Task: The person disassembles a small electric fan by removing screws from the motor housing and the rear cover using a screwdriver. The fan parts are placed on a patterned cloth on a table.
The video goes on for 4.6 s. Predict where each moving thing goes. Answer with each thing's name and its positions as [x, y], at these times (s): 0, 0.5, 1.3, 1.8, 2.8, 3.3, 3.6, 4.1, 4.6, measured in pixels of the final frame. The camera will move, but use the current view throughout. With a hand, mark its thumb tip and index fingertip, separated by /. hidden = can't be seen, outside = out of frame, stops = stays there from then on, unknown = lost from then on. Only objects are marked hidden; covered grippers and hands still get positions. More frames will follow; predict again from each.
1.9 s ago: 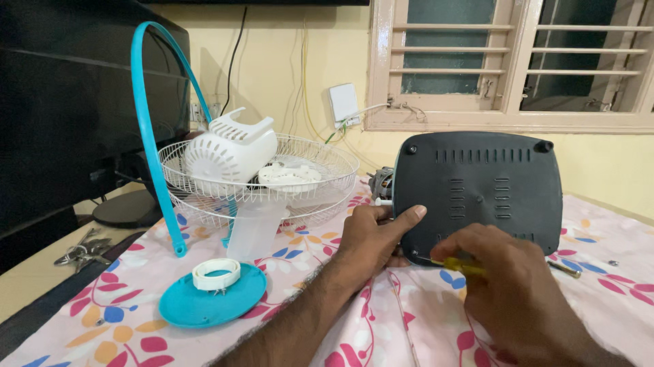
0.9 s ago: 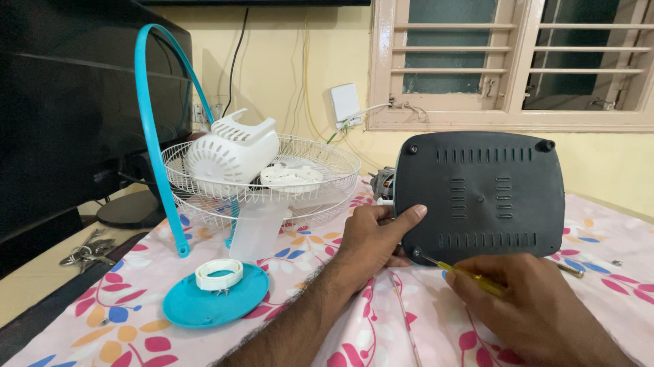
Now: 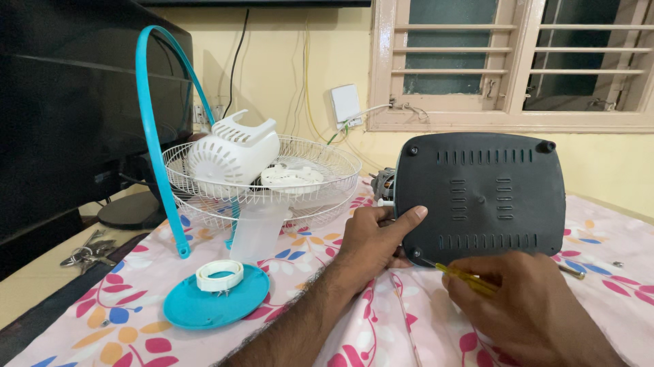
yellow-handled screwdriver: [466, 277] [465, 277] [464, 274] [464, 274] [461, 270] [456, 269] [461, 270] [453, 271] [459, 268]
right hand: [449, 282]/[458, 278] [448, 282]/[456, 276] [451, 281]/[455, 268] [452, 284]/[458, 274] [451, 283]/[459, 268] [443, 277]/[452, 269] [441, 271]/[457, 277] [444, 274]/[451, 272] [444, 272]/[444, 255]

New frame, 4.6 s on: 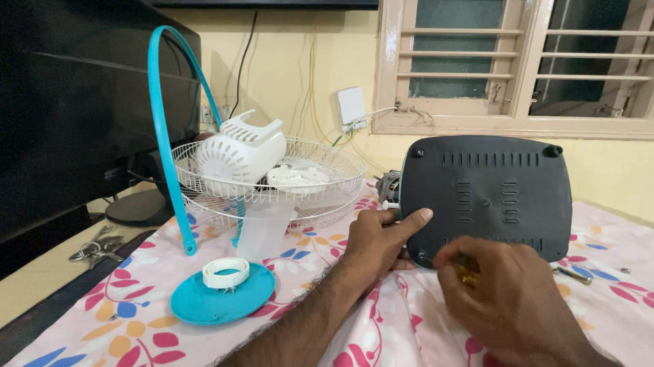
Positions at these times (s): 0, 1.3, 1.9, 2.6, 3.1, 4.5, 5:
black plastic fan base: [485, 203] [485, 203] [485, 203] [486, 202] [485, 203] [484, 203] [466, 202]
yellow-handled screwdriver: [465, 272] [481, 275] [477, 279] [476, 275] [470, 276] [509, 224] [611, 182]
left hand: [425, 212]/[417, 232] [426, 214]/[419, 229] [424, 213]/[419, 229] [425, 212]/[420, 228] [426, 212]/[420, 230] [423, 210]/[416, 232] [406, 206]/[388, 204]
right hand: [450, 276]/[450, 259] [460, 271]/[477, 274] [450, 272]/[463, 273] [447, 263]/[461, 256] [440, 266]/[456, 258] [499, 221]/[509, 222] [592, 179]/[604, 178]

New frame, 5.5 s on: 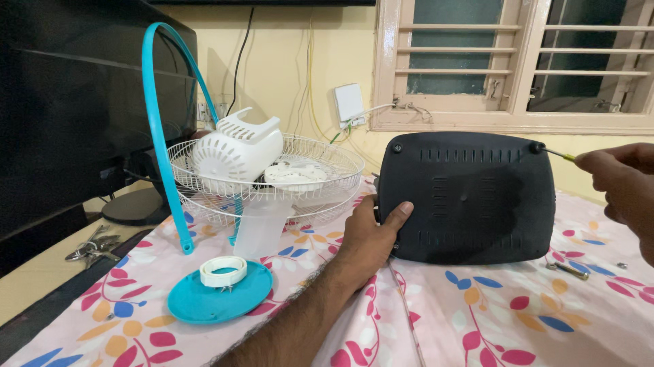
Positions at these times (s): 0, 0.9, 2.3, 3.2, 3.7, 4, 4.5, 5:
black plastic fan base: [465, 198] [467, 197] [468, 196] [468, 197] [465, 198] [455, 194] [450, 194] [435, 186]
yellow-handled screwdriver: [587, 163] [588, 143] [610, 138] [596, 146] [590, 147] [576, 155] [553, 176] [526, 175]
left hand: [410, 205]/[394, 207] [419, 216]/[399, 186] [419, 216]/[396, 188] [416, 218]/[396, 190] [416, 215]/[394, 192] [405, 212]/[395, 186] [398, 204]/[388, 180] [385, 201]/[376, 184]
right hand: [584, 165]/[599, 172] [560, 159]/[562, 148] [568, 140]/[596, 128] [578, 137]/[596, 143] [561, 150]/[571, 144] [558, 152]/[563, 151] [541, 180]/[548, 173] [511, 171]/[516, 161]

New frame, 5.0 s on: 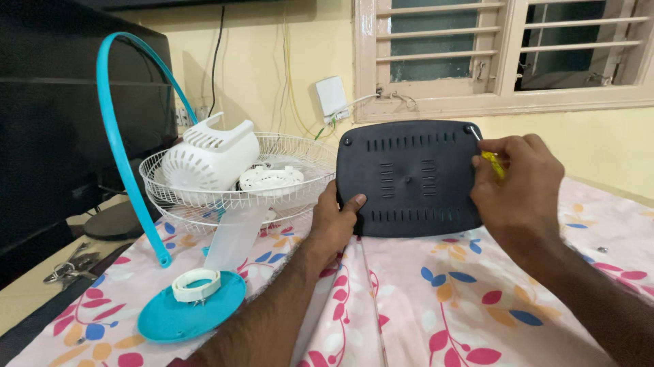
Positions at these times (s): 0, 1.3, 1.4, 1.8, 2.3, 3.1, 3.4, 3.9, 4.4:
yellow-handled screwdriver: [494, 163] [532, 158] [530, 153] [558, 138] [545, 140] [544, 141] [550, 134] [543, 135] [539, 133]
left hand: [362, 198]/[353, 181] [362, 215]/[354, 186] stops
right hand: [479, 161]/[484, 150] [508, 156]/[526, 149] [507, 147]/[527, 139] [542, 139]/[562, 127] [530, 138]/[553, 125] [528, 140]/[552, 127] [532, 131]/[551, 122] [526, 136]/[552, 110] [518, 134]/[539, 119]

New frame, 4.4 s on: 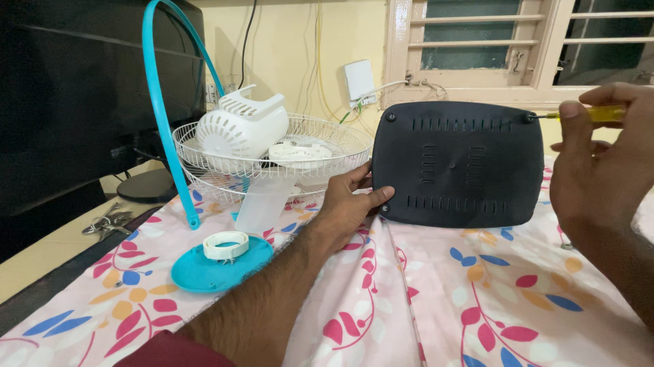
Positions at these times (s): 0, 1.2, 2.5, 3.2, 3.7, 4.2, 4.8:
black plastic fan base: [456, 164] [461, 168] stops
yellow-handled screwdriver: [595, 114] [488, 122] [442, 117] [438, 111] [437, 110] [427, 114] [424, 115]
left hand: [392, 192]/[385, 162] [397, 178]/[387, 165] [417, 184]/[398, 187] [415, 182]/[401, 177] [410, 186]/[392, 188] [412, 186]/[390, 193] [412, 186]/[392, 186]
right hand: [571, 115]/[597, 99] [485, 129]/[505, 108] [428, 117]/[459, 109] [415, 120]/[426, 116] [413, 116]/[440, 141] [419, 121]/[415, 115] [410, 124]/[425, 119]

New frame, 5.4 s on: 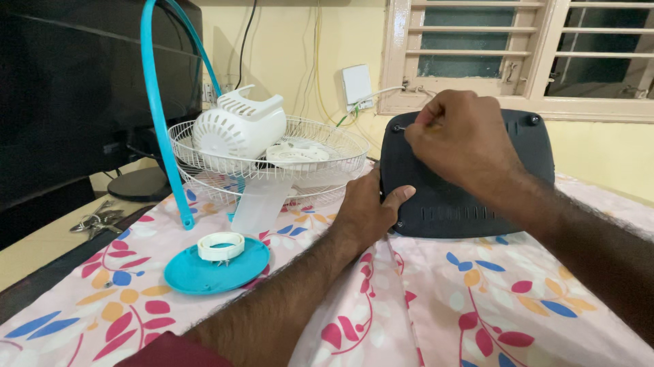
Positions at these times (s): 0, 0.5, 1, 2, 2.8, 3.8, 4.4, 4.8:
yellow-handled screwdriver: [416, 129] [435, 123] [424, 124] [451, 137] [452, 140] [448, 111] [444, 113] [431, 121]
left hand: [408, 191]/[394, 182] [409, 190]/[391, 188] [410, 191]/[386, 195] [411, 189]/[391, 186] [417, 189]/[397, 182] [415, 191]/[400, 179] [417, 188]/[401, 182] [408, 189]/[393, 190]
right hand: [415, 129]/[428, 126] [410, 117]/[432, 131] [401, 131]/[417, 118] [438, 142]/[443, 135] [436, 140]/[447, 143] [420, 103]/[439, 101] [412, 113]/[430, 111] [411, 128]/[424, 116]

